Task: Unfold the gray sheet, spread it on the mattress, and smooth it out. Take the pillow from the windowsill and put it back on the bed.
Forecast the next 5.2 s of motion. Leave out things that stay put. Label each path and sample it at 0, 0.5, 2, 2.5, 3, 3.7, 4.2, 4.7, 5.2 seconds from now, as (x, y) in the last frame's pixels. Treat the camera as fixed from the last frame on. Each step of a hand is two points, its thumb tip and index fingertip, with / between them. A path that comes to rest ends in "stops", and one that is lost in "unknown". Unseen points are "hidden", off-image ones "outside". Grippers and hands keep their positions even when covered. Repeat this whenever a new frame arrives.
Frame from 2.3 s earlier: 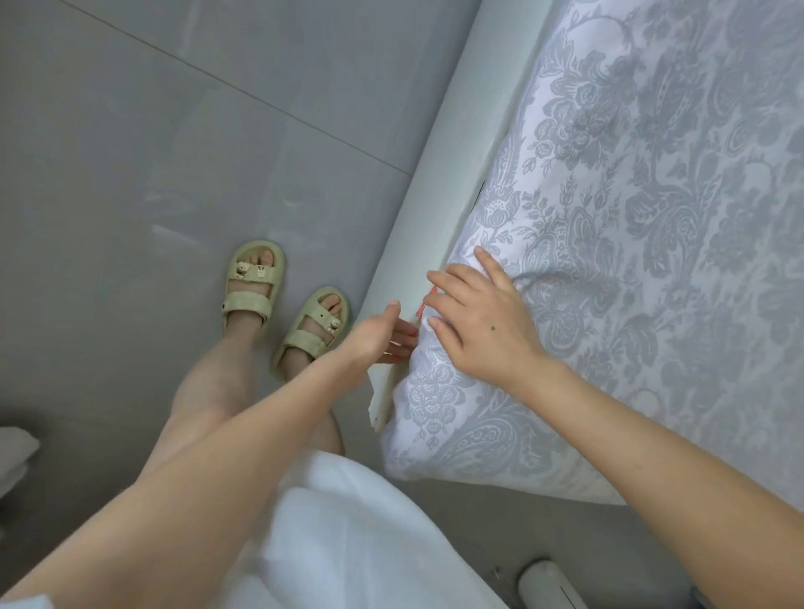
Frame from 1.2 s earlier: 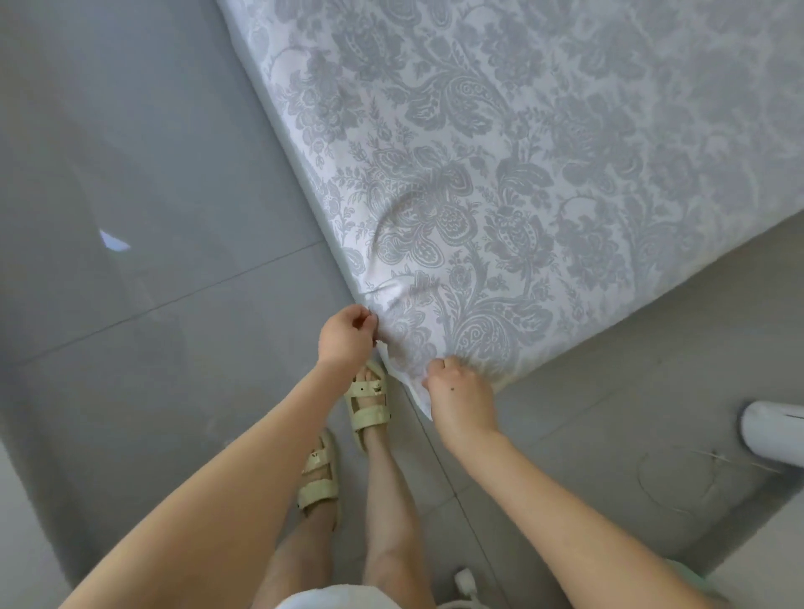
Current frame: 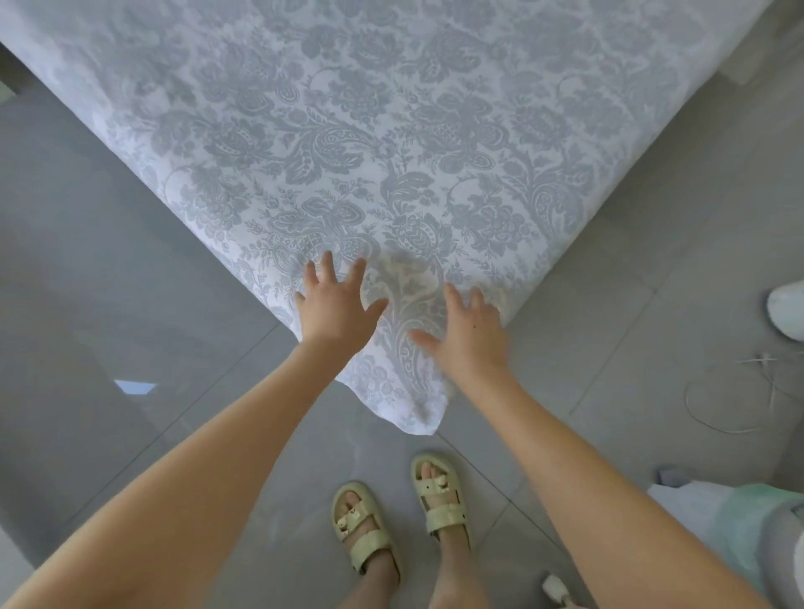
gray floral bed sheet: (389, 113) outside stops
left hand: (381, 295)/(358, 258) (338, 306)/(340, 304) unknown
right hand: (413, 327)/(448, 284) (456, 313)/(478, 329) unknown

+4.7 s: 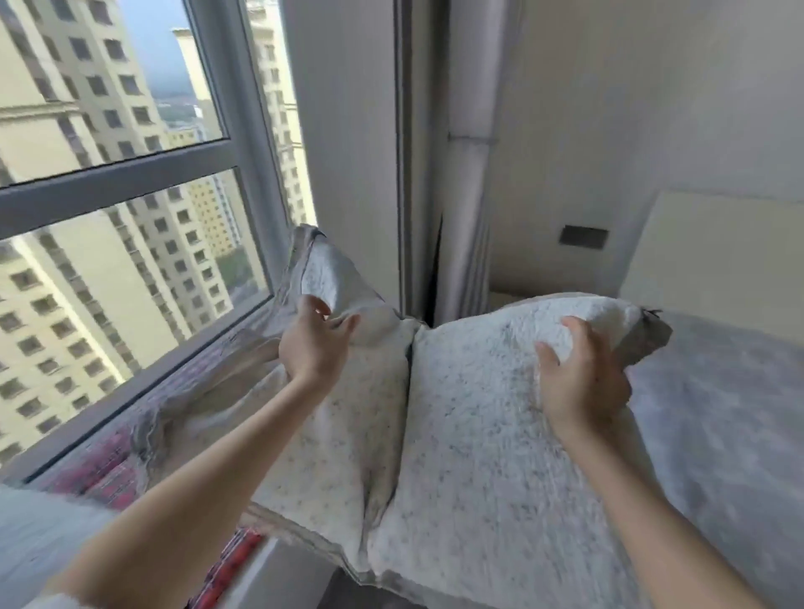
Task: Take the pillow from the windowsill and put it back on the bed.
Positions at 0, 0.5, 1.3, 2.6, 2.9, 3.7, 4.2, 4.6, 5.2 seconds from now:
white floral pillow with gray trim: (427, 446) (612, 406) outside outside outside outside outside outside hidden
left hand: (352, 306)/(324, 310) (606, 283)/(588, 282) (761, 319)/(750, 323) outside outside (757, 349)/(735, 342) (784, 392)/(791, 396) outside (606, 511)/(594, 519)
right hand: (544, 342)/(565, 321) (796, 393)/outside outside outside outside outside outside outside (508, 452)/(496, 454)

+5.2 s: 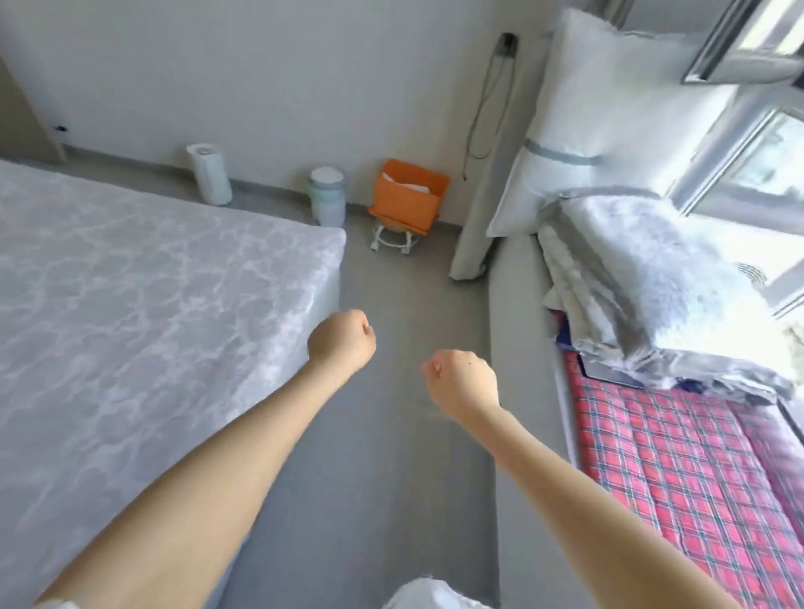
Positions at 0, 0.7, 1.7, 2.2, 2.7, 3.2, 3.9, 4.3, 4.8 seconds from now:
white floral pillow with gray trim: (672, 283) (672, 283) (661, 281) (630, 242) (465, 194) (419, 141) (322, 93) (248, 68) (131, 56)
left hand: (357, 324)/(361, 335) (573, 227)/(559, 227) (625, 237)/(589, 242) (577, 198)/(557, 210) (410, 136)/(392, 148) (354, 90)/(354, 110) (255, 45)/(250, 68) (178, 29)/(192, 42) (44, 14)/(62, 20)
right hand: (435, 361)/(440, 376) (651, 259)/(648, 272) (722, 256)/(740, 268) (688, 168)/(688, 182) (502, 139)/(505, 151) (433, 91)/(441, 104) (314, 52)/(321, 61) (227, 29)/(238, 36) (104, 16)/(118, 19)

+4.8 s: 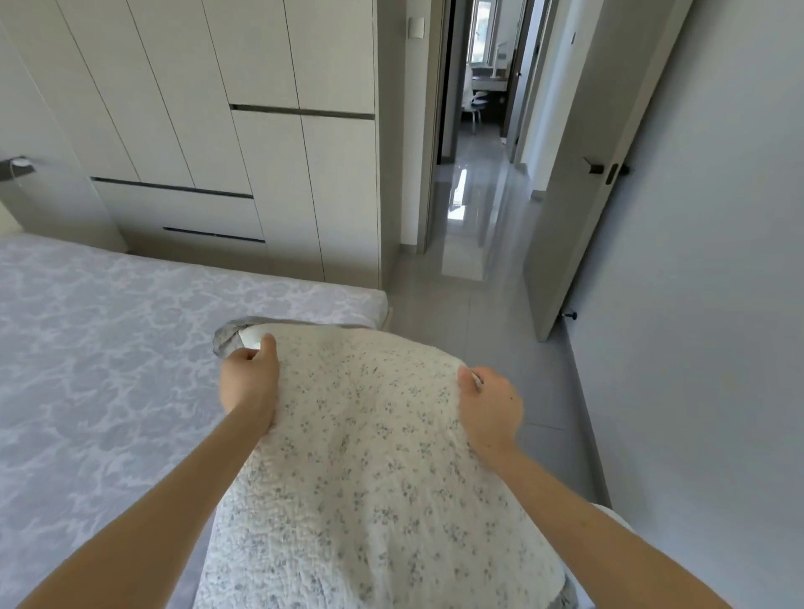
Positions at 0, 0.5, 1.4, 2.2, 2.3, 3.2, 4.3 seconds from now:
white floral pillow with gray trim: (377, 477) (423, 266) (388, 172) (276, 167) (256, 163) (85, 171) outside
left hand: (267, 338)/(259, 369) (351, 203)/(354, 218) (335, 141)/(342, 148) (218, 148)/(229, 153) (199, 146)/(208, 149) (25, 168)/(32, 171) (30, 265)/(48, 277)
right hand: (467, 366)/(475, 395) (462, 216)/(470, 227) (388, 152)/(393, 153) (252, 153)/(244, 152) (232, 150)/(224, 148) (44, 159)/(34, 160) outside

